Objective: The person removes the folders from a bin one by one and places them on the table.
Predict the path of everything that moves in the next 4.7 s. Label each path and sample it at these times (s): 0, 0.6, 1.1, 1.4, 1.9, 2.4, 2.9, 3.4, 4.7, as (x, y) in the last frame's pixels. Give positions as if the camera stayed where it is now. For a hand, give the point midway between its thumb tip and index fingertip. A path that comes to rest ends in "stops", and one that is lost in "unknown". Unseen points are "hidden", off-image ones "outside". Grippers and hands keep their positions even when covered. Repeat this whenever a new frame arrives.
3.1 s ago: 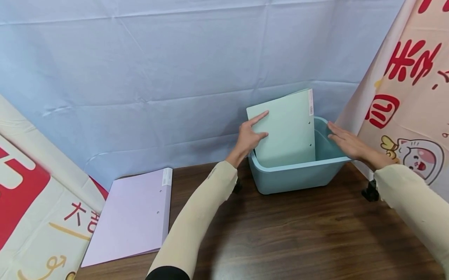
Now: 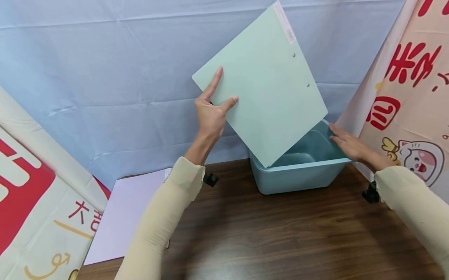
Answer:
mint green folder: (265, 88) (246, 88) (228, 91) (215, 95) (199, 103) (186, 124) (179, 147) (187, 172) (209, 194)
left hand: (235, 83) (215, 82) (195, 85) (182, 88) (165, 94) (154, 107) (150, 123) (166, 143) (192, 163)

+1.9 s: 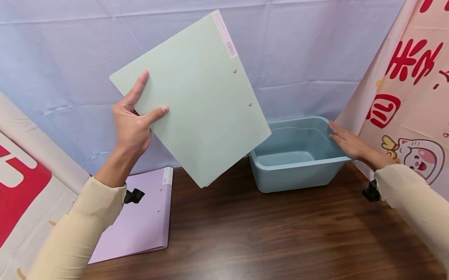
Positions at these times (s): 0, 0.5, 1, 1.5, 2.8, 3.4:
mint green folder: (197, 100) (185, 122) (177, 145) (186, 171) (208, 192) (212, 196)
left hand: (163, 92) (152, 105) (148, 121) (165, 141) (191, 162) (198, 166)

